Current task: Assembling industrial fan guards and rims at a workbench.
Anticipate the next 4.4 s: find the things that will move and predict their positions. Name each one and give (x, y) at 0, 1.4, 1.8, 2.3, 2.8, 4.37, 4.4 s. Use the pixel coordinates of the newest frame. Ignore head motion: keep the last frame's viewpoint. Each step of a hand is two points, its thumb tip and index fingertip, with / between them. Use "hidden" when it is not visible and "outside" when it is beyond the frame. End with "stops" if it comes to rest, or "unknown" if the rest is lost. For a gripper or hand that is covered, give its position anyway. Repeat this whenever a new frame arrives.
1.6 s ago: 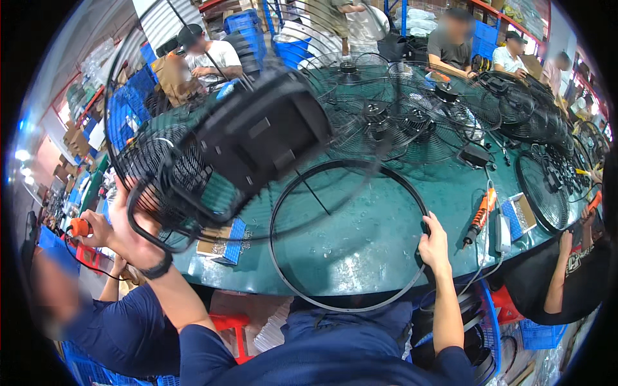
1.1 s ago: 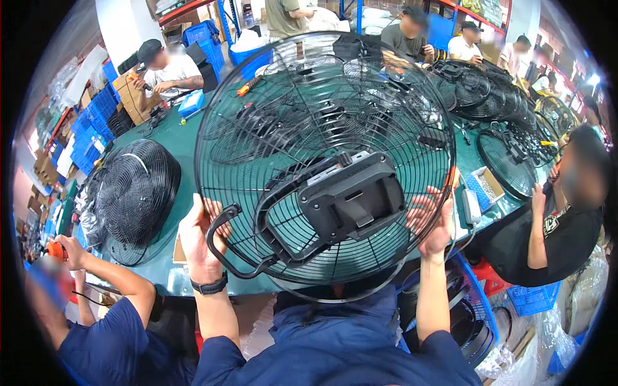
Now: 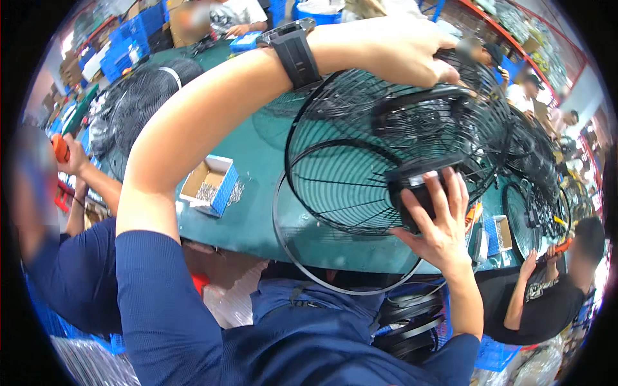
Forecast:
black wire fan guard with motor housing: (401, 150) (493, 212) (427, 229) (376, 226) (361, 223) (342, 217) (343, 216)
black fan rim ring: (352, 217) (337, 225) (344, 229) (338, 227) (341, 224) stops
left hand: (458, 83)/(445, 56) (257, 217)/(255, 198) (262, 227)/(257, 201) (256, 225)/(249, 197) (268, 227)/(266, 207) (273, 245)/(270, 209) (271, 245)/(268, 209)
right hand: (405, 233)/(405, 196) (511, 261)/(551, 208) (466, 261)/(493, 203) (412, 262)/(432, 205) (405, 251)/(407, 195) (376, 242)/(368, 191) (375, 242)/(367, 191)

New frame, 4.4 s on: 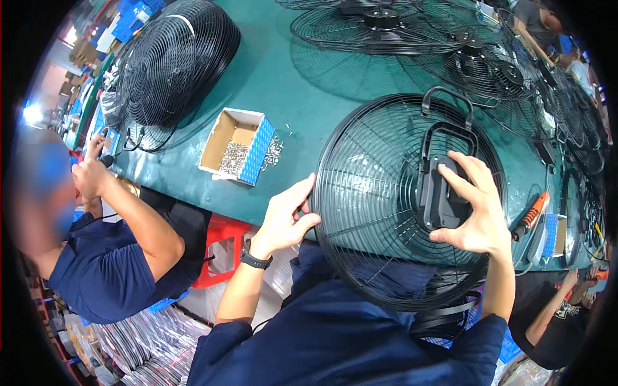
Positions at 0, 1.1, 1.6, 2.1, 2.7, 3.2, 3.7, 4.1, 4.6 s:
black wire fan guard with motor housing: (409, 198) (415, 199) (425, 202) (415, 181) (398, 176) (396, 183) (399, 181) (403, 181) (396, 182)
black fan rim ring: (407, 201) (412, 201) (422, 204) (415, 185) (398, 180) (395, 187) (398, 184) (402, 183) (395, 186)
left hand: (316, 220)/(314, 175) (334, 242)/(320, 179) (334, 247)/(322, 182) (325, 219)/(323, 150) (309, 217)/(304, 145) (314, 221)/(303, 144) (309, 217)/(295, 143) stops
right hand: (441, 236)/(445, 171) (478, 232)/(491, 173) (510, 221)/(516, 198) (510, 202)/(511, 181) (500, 192)/(502, 171) (499, 189)/(501, 169) (495, 184)/(497, 166) stops

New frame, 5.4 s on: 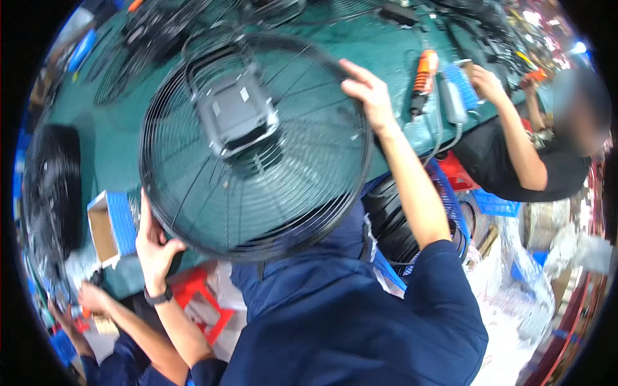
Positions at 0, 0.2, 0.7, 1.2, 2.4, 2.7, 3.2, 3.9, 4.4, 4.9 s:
orange electric screwdriver: (423, 82) (423, 82) (440, 90) (468, 106) (442, 87) (443, 85) (451, 103) (454, 118) (483, 170) (472, 280)
handful of small silver screws: hidden hidden hidden hidden hidden (108, 210) hidden hidden (115, 253) (287, 285)
left hand: (189, 241)/(143, 191) (191, 255)/(141, 194) (182, 245)/(147, 196) (191, 237)/(156, 204) (131, 210)/(131, 201) (97, 209)/(104, 200) (103, 233)/(104, 234) (93, 225)/(93, 216) (111, 249)/(109, 243) (291, 286)/(296, 282)
right hand: (344, 85)/(345, 63) (357, 81)/(362, 67) (446, 96)/(446, 87) (446, 94)/(461, 79) (423, 85)/(433, 70) (420, 84)/(431, 68) (418, 100)/(434, 86) (425, 106)/(442, 99) (456, 146)/(479, 130) (457, 286)/(501, 252)

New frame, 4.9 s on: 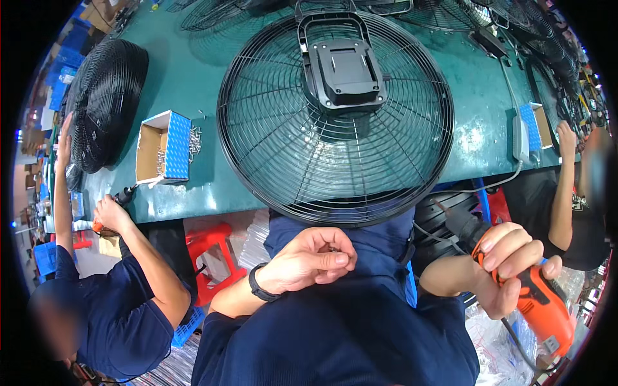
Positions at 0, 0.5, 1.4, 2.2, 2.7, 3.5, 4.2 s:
orange electric screwdriver: (521, 288) (530, 248) (495, 301) (516, 241) (488, 163) (484, 155) (481, 151)
handful of small silver screws: (340, 257) (265, 230) (346, 231) hidden hidden hidden hidden
left hand: (345, 258)/(349, 256) (262, 225)/(272, 221) (343, 226)/(352, 225) (300, 219)/(308, 226) (214, 163)/(217, 167) (235, 170)/(232, 170) (229, 166)/(232, 167)
right hand: (511, 289)/(553, 263) (519, 247)/(546, 212) (479, 318)/(529, 280) (505, 235)/(523, 198) (488, 156)/(485, 142) (478, 146)/(471, 139) (473, 144)/(470, 138)

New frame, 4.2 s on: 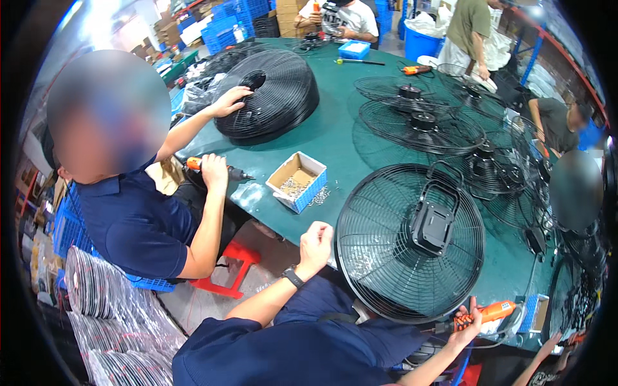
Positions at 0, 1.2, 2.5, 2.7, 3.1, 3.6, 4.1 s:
orange electric screwdriver: (480, 316) (461, 377) (431, 369) (431, 368) (432, 346) (431, 336) (429, 343)
handful of small silver screws: hidden (370, 318) (364, 330) (366, 331) (366, 334) hidden hidden
left hand: (328, 228)/(327, 230) (379, 309)/(380, 316) (375, 323)/(379, 330) (380, 319)/(383, 328) (381, 317)/(382, 330) (370, 310)/(363, 316) (370, 309)/(366, 312)
right hand: (477, 309)/(478, 305) (434, 374)/(473, 362) (412, 364)/(450, 354) (412, 357)/(449, 348) (414, 340)/(448, 322) (396, 324)/(425, 308) (394, 326)/(423, 315)

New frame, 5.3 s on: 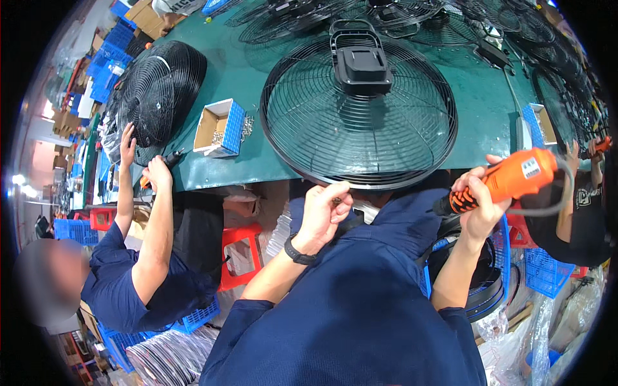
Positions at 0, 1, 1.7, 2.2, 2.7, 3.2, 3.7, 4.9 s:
black wire fan guard with motor housing: (358, 111) (360, 127) (362, 132) (365, 130) (365, 137) (359, 130) (355, 116) (355, 119)
black fan rim ring: (358, 114) (361, 130) (364, 136) (366, 134) (366, 141) (361, 133) (356, 119) (356, 121)
orange electric screwdriver: (500, 182) (417, 199) (383, 182) (389, 203) (396, 194) (416, 183) (503, 185) (498, 175)
left hand: (342, 183)/(346, 194) (370, 204)/(377, 199) (375, 201)/(378, 200) (374, 199)/(373, 197) (375, 205)/(375, 201) (374, 206)/(373, 201) (362, 194)/(362, 201) (354, 199)/(355, 200)
right hand: (473, 177)/(488, 154) (393, 205)/(414, 158) (367, 192)/(378, 142) (375, 214)/(379, 178) (380, 205)/(397, 174) (390, 202)/(408, 154) (477, 184)/(490, 163) (495, 174)/(487, 139)

